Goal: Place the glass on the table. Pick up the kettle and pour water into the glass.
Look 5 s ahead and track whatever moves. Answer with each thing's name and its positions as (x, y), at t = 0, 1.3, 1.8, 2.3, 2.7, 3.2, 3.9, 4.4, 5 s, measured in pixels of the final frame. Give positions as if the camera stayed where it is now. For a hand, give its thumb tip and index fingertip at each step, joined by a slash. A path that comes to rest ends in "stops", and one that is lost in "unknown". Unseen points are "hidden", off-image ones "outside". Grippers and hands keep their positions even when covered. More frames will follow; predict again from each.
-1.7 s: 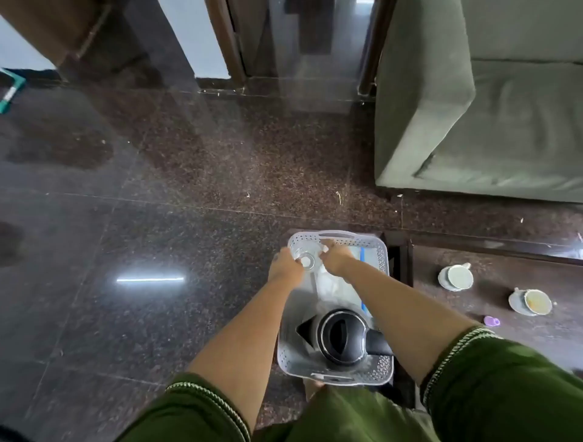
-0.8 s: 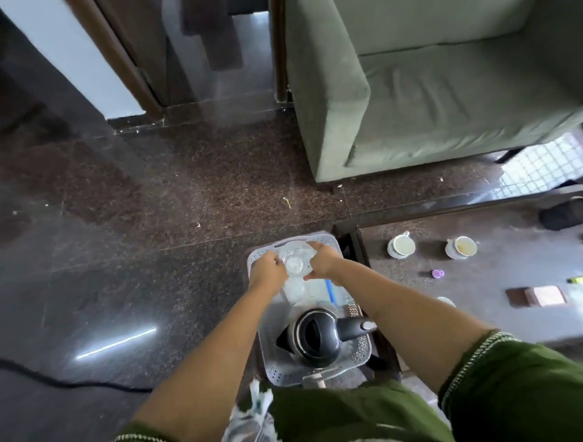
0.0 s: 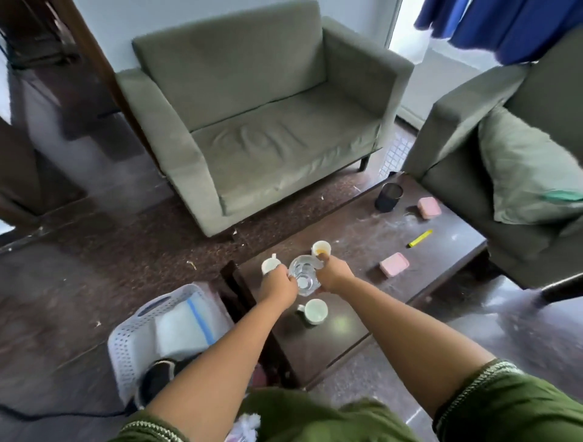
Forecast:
clear drinking glass: (305, 274) (379, 238) stops
steel kettle with black handle: (159, 383) (159, 383) (159, 383) (159, 383) (159, 383) (159, 383) (206, 394) (199, 394) (276, 327)
left hand: (289, 280)/(288, 285) (378, 245)/(376, 244) (377, 250)/(370, 247) (380, 249)/(365, 238) (388, 237)/(370, 224) (365, 288)/(325, 281) (219, 391)/(151, 411) (214, 381)/(152, 395) (289, 317)/(238, 299)
right hand: (320, 277)/(318, 262) (399, 233)/(385, 226) (394, 237)/(380, 229) (399, 237)/(390, 226) (392, 234)/(395, 223) (358, 276)/(354, 260) (220, 351)/(226, 350) (206, 357)/(225, 360) (287, 292)/(294, 306)

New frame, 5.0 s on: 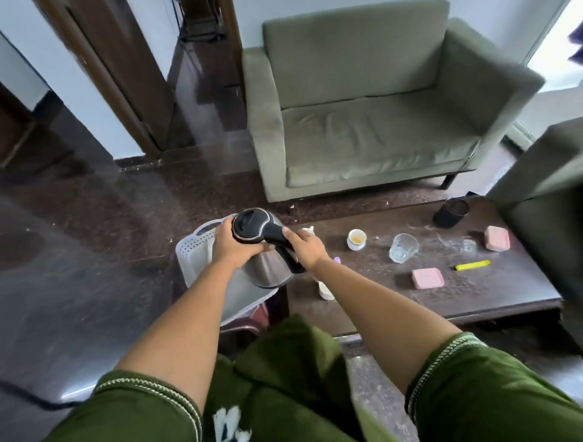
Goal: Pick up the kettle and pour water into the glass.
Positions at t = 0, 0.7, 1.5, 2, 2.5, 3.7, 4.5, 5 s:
steel kettle with black handle: (263, 249) (388, 277) (459, 262) (462, 260) (458, 261) (459, 257) (459, 259) (463, 260)
left hand: (275, 245)/(246, 220) (416, 269)/(383, 242) (475, 238)/(445, 228) (433, 251)/(421, 242) (412, 264)/(406, 244) (405, 271)/(404, 245) (408, 275)/(403, 247) (408, 276)/(403, 247)
right hand: (283, 227)/(287, 245) (431, 246)/(437, 276) (488, 227)/(489, 243) (479, 218)/(486, 235) (467, 216)/(476, 232) (461, 208)/(466, 222) (463, 210)/(471, 224) (468, 212)/(480, 227)

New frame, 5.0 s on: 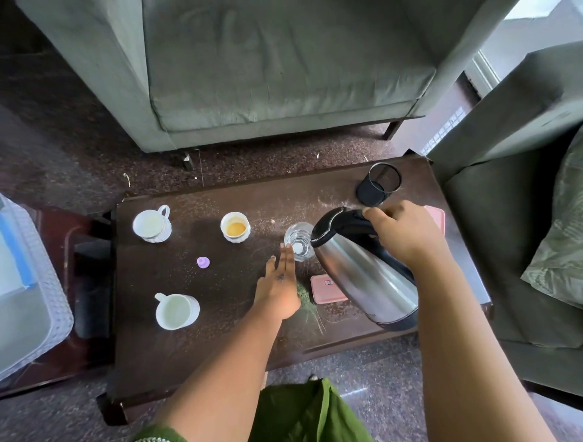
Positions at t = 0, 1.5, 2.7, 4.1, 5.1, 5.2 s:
steel kettle with black handle: (364, 268) (359, 272) (362, 264) (355, 262) stops
left hand: (289, 288)/(286, 244) (287, 287)/(285, 243) (294, 275)/(282, 239) (308, 254)/(291, 222) (303, 255)/(285, 221) (306, 255)/(286, 221)
right hand: (370, 204)/(386, 231) (360, 207)/(370, 231) (364, 197)/(375, 222) (352, 194)/(362, 220) stops

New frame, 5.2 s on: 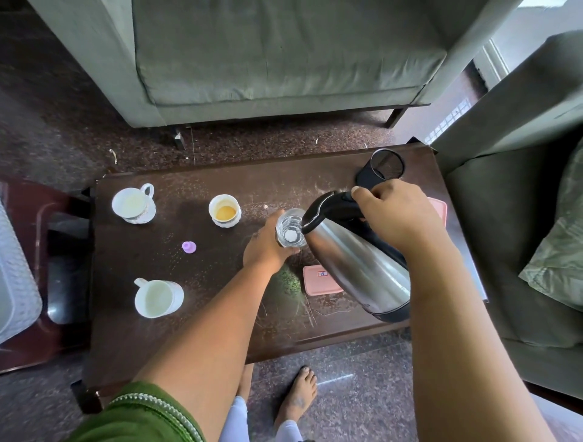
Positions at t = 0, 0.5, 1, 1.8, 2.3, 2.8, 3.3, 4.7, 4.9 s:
steel kettle with black handle: (357, 256) (363, 250) (362, 252) (358, 252) (358, 247) (349, 243) (357, 243) stops
right hand: (359, 182)/(368, 211) (364, 177)/(374, 207) (362, 179)/(373, 209) (352, 179)/(369, 209) (349, 175)/(364, 205) (338, 177)/(355, 202) (345, 177)/(362, 202) stops

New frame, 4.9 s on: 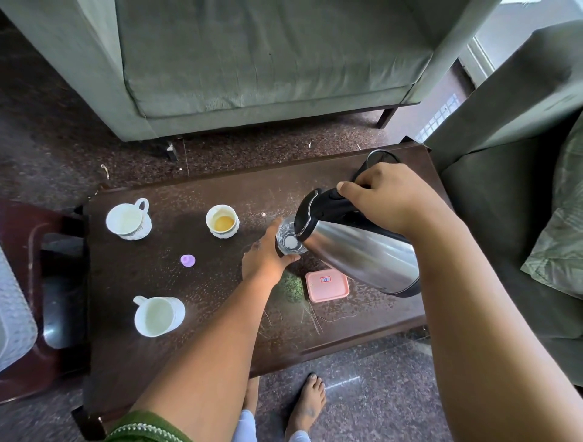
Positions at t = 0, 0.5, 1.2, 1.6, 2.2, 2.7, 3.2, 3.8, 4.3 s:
right hand: (340, 179)/(363, 203) (341, 182)/(366, 206) (337, 181)/(366, 207) (330, 182)/(352, 206) (328, 185)/(356, 208) (330, 183)/(355, 205) (332, 185)/(363, 209) (334, 188)/(367, 212) (330, 186)/(362, 210)

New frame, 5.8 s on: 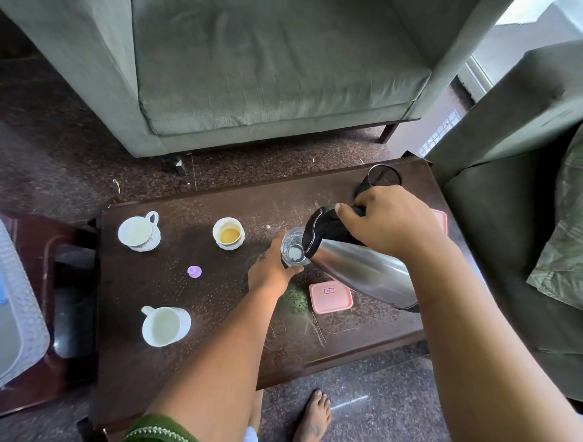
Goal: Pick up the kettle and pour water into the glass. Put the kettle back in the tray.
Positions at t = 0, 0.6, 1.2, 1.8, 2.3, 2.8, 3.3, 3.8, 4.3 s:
steel kettle with black handle: (361, 261) (368, 262) (361, 281) (266, 317) outside outside outside outside outside
grey perforated plastic tray: (20, 310) (20, 310) (20, 310) (20, 310) (20, 310) (20, 310) (20, 310) outside outside
left hand: (303, 264)/(285, 231) (305, 270)/(278, 230) (310, 228)/(313, 247) (143, 225)/(196, 245) unknown
right hand: (336, 199)/(362, 221) (383, 203)/(393, 230) (421, 254)/(425, 290) (338, 292)/(363, 325) outside outside outside outside outside

